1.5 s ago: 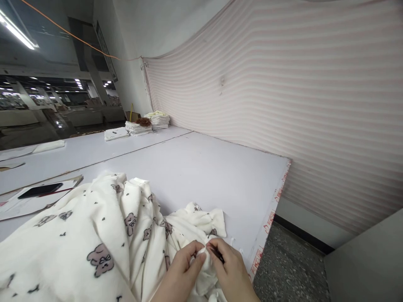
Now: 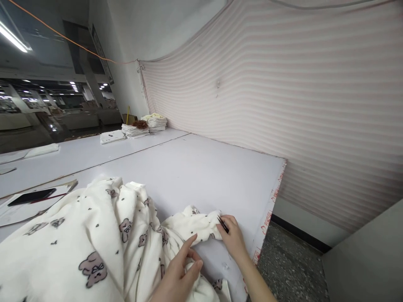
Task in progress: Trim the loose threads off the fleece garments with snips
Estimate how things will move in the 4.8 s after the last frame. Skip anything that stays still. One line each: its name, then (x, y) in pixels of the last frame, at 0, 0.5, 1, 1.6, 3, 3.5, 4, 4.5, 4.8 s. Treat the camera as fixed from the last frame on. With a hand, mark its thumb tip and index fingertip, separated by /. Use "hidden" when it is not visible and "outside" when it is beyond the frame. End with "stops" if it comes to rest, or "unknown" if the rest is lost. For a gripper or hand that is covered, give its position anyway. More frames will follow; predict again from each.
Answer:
black thread snips: (223, 224) (236, 252) (232, 244) (233, 250) outside (216, 282) (213, 281) (220, 273) (236, 290)
white bear-print fleece garment: (192, 239) (197, 254) (196, 254) (193, 260) (189, 267) (187, 264) (185, 264) (188, 264) (194, 275)
left hand: (201, 256)/(198, 240) (197, 247)/(195, 254) (190, 271)/(186, 267) (198, 280)/(189, 285) (192, 275)/(196, 278) (199, 276)/(202, 272) (197, 269)/(199, 273) (197, 275)/(197, 274) (182, 295)/(186, 301)
right hand: (219, 225)/(217, 222) (222, 249)/(223, 242) (221, 237)/(220, 241) (221, 244)/(216, 249) (203, 300)/(203, 277) (206, 269)/(201, 273) (201, 280)/(196, 272) (203, 272)/(200, 267) (219, 278)/(224, 297)

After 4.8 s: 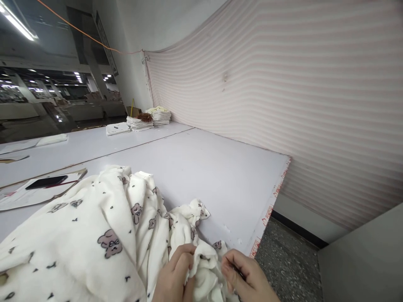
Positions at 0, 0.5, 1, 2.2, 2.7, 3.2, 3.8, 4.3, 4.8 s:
black thread snips: (237, 269) (229, 244) (217, 210) (199, 234) (196, 238) (198, 241) (196, 233) (189, 236) (225, 218)
white bear-print fleece garment: (198, 256) (196, 251) (195, 238) (185, 249) (184, 249) (185, 250) (181, 252) (179, 252) (180, 240)
right hand: (222, 259)/(225, 275) (215, 236)/(211, 244) (208, 208)/(208, 213) (193, 232)/(193, 234) (188, 236)/(185, 239) (190, 240)/(187, 237) (188, 236)/(185, 228) (186, 236)/(181, 229) (222, 212)/(216, 210)

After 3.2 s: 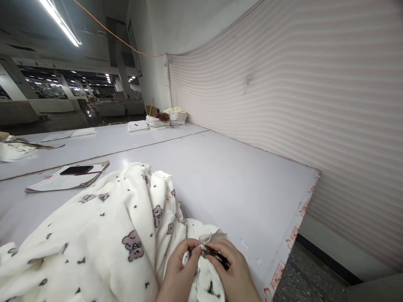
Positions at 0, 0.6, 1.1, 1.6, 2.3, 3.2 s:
black thread snips: (218, 256) (216, 247) (208, 249) (249, 234) (218, 233) hidden
white bear-print fleece garment: (203, 263) (200, 266) (198, 265) (204, 254) (210, 233) (216, 291)
pile of white bear-print fleece garments: (113, 235) (113, 235) (113, 235) (113, 235) (87, 297) outside
left hand: (202, 245)/(200, 250) (195, 248)/(197, 242) (197, 246)/(198, 239) (189, 220)/(189, 219) outside unknown
right hand: (209, 253)/(205, 249) (208, 249)/(205, 239) (205, 248)/(200, 239) (246, 227)/(237, 224) (214, 232)/(213, 230) outside

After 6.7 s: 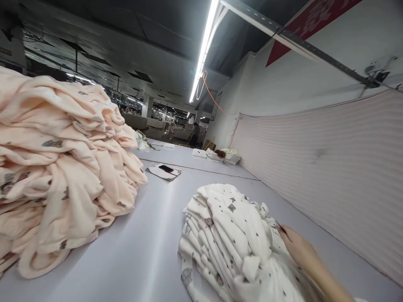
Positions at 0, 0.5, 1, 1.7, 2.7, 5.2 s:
black thread snips: (281, 228) hidden hidden (223, 223) (280, 228) (242, 208)
pile of white bear-print fleece garments: (236, 245) (222, 240) (206, 235) (230, 236) (248, 231) (234, 223)

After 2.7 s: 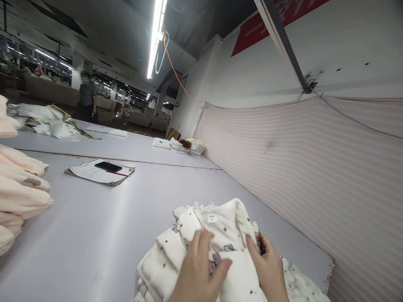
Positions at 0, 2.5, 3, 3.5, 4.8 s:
black thread snips: (261, 243) (215, 220) (209, 218) (192, 229) (231, 206)
pile of white bear-print fleece garments: (227, 260) (206, 244) (209, 245) (201, 244) (209, 241)
right hand: (249, 235)/(251, 240) (212, 222)/(212, 226) (216, 219)/(211, 215) (191, 230)/(190, 232) (231, 207)/(230, 201)

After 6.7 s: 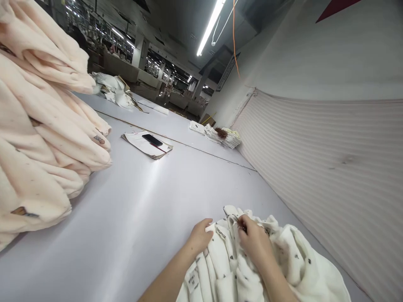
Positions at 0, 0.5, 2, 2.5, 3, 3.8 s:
black thread snips: (241, 225) (228, 228) (266, 222) (226, 238) (231, 233) (223, 242)
pile of white bear-print fleece garments: (255, 262) (251, 258) (254, 265) (252, 267) (253, 268) (259, 269)
left hand: (215, 227)/(214, 220) (215, 228)/(215, 233) unknown
right hand: (242, 227)/(238, 226) (231, 231)/(229, 230) (256, 221)/(257, 227) (224, 241)/(224, 244) (231, 239)/(230, 241) (229, 247)/(226, 248)

